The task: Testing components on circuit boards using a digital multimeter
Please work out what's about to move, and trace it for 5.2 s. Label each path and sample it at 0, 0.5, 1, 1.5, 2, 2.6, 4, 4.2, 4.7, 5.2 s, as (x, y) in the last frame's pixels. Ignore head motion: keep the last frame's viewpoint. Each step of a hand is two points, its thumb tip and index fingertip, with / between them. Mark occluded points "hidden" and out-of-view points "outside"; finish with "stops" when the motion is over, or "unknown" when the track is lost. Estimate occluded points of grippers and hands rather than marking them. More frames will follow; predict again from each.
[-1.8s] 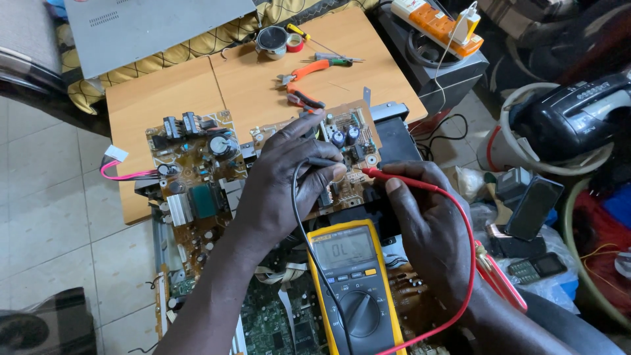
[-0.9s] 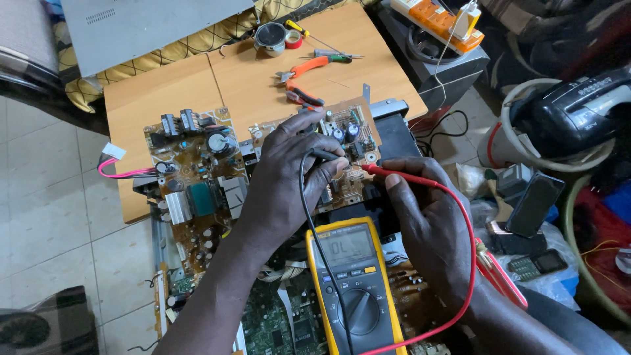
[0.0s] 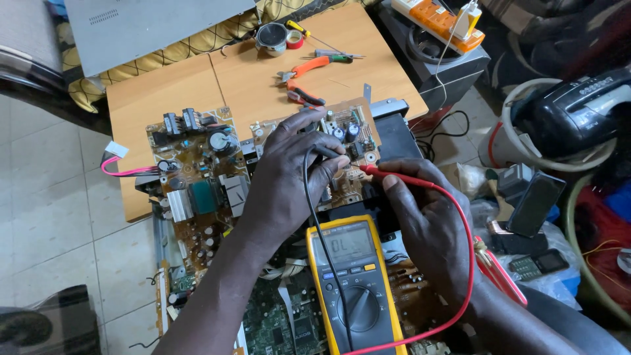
black multimeter probe: (328, 152) (328, 153) (328, 153) (301, 160) (229, 245) (230, 249) (232, 251) (236, 250) (234, 245) (232, 243)
red multimeter probe: (392, 176) (394, 177) (395, 178) (397, 179) (386, 184) (375, 187) (366, 178) stops
left hand: (343, 160)/(341, 154) (344, 160)/(340, 157) (343, 161)/(339, 157) (326, 169)/(326, 148) (256, 242)/(255, 220) (251, 246)/(242, 214) (258, 239)/(251, 219) (258, 240)/(251, 218) (256, 235)/(251, 214) (253, 234)/(249, 211)
right hand: (391, 177)/(379, 169) (390, 178)/(381, 169) (389, 179)/(378, 173) (395, 180)/(382, 172) (384, 184)/(367, 181) (372, 183)/(361, 181) (364, 177)/(359, 171) stops

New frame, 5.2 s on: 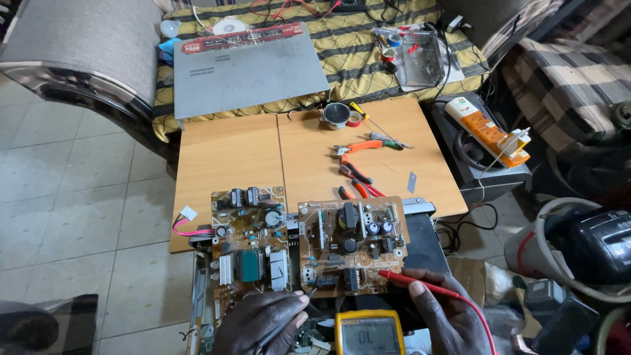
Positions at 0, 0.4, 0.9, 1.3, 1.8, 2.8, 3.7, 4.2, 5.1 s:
black multimeter probe: (283, 324) (283, 321) (297, 291) (305, 277) stops
red multimeter probe: (414, 283) (414, 282) (415, 279) (376, 273) (361, 274) (346, 241) (344, 239) stops
left hand: (302, 319)/(305, 297) (301, 317)/(304, 295) (311, 288)/(306, 264) (322, 276)/(317, 259) (323, 277)/(319, 253) (324, 279)/(322, 256) stops
right hand: (416, 284)/(406, 274) (415, 283)/(406, 274) (420, 281)/(410, 269) (371, 280)/(361, 261) (362, 283)/(348, 259) (385, 271)/(341, 246) (385, 267)/(338, 248) (372, 258)/(339, 244) (353, 245)/(343, 239)

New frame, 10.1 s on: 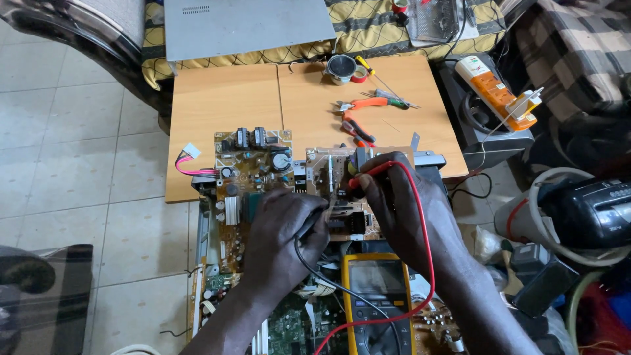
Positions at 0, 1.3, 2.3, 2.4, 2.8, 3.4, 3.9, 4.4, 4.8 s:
black multimeter probe: (311, 221) (307, 223) (285, 211) (286, 212) (287, 211) (285, 210) (283, 208) (290, 212) (293, 214)
red multimeter probe: (368, 175) (375, 179) (375, 178) (375, 178) (414, 177) (363, 199) (379, 187) (398, 171) (400, 172)
square brown circuit board with transformer: (358, 191) (358, 191) (358, 191) (358, 191) (358, 191) (359, 193) (359, 179) (373, 174) (373, 178)
left hand: (325, 217)/(324, 207) (317, 222)/(320, 210) (299, 200)/(295, 184) (301, 201)/(297, 187) (304, 202)/(299, 187) (299, 200)/(298, 186) (296, 200)/(295, 186) (302, 201)/(303, 190) (309, 206)/(308, 193)
right hand: (364, 178)/(362, 181) (370, 179)/(363, 180) (374, 176)/(368, 177) (374, 176)/(367, 178) (410, 184)/(392, 173) (349, 200)/(375, 208) (360, 185)/(379, 173) (399, 182)/(386, 158) (401, 185)/(379, 169)

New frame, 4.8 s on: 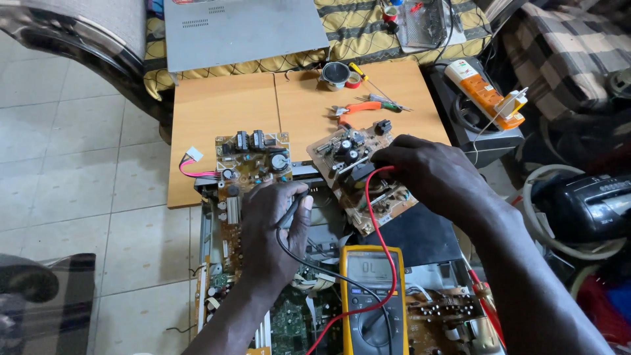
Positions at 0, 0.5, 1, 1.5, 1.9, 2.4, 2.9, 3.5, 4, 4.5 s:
black multimeter probe: (292, 209) (301, 210) (347, 213) (337, 222) (351, 222) (353, 222) (353, 220) (353, 221) (354, 224) (357, 230)
red multimeter probe: (392, 168) (483, 190) (450, 249) (438, 235) (434, 235) (432, 236) (426, 236) (427, 236) (429, 240) (433, 243)
left hand: (306, 200)/(305, 189) (318, 205)/(312, 192) (361, 220)/(363, 205) (357, 222)/(359, 213) (364, 225)/(370, 212) (365, 225)/(373, 209) (367, 225)/(373, 210) (368, 226)/(373, 215) (370, 230)/(375, 216) (373, 236)/(379, 219)
right hand: (394, 180)/(372, 166) (474, 160)/(441, 157) (476, 220)/(426, 240) (434, 220)/(411, 220) (417, 227)/(412, 221) (417, 229)/(415, 224) (408, 228)/(406, 225) (407, 229)/(406, 222) (406, 235)/(407, 227) (412, 242)/(412, 229)

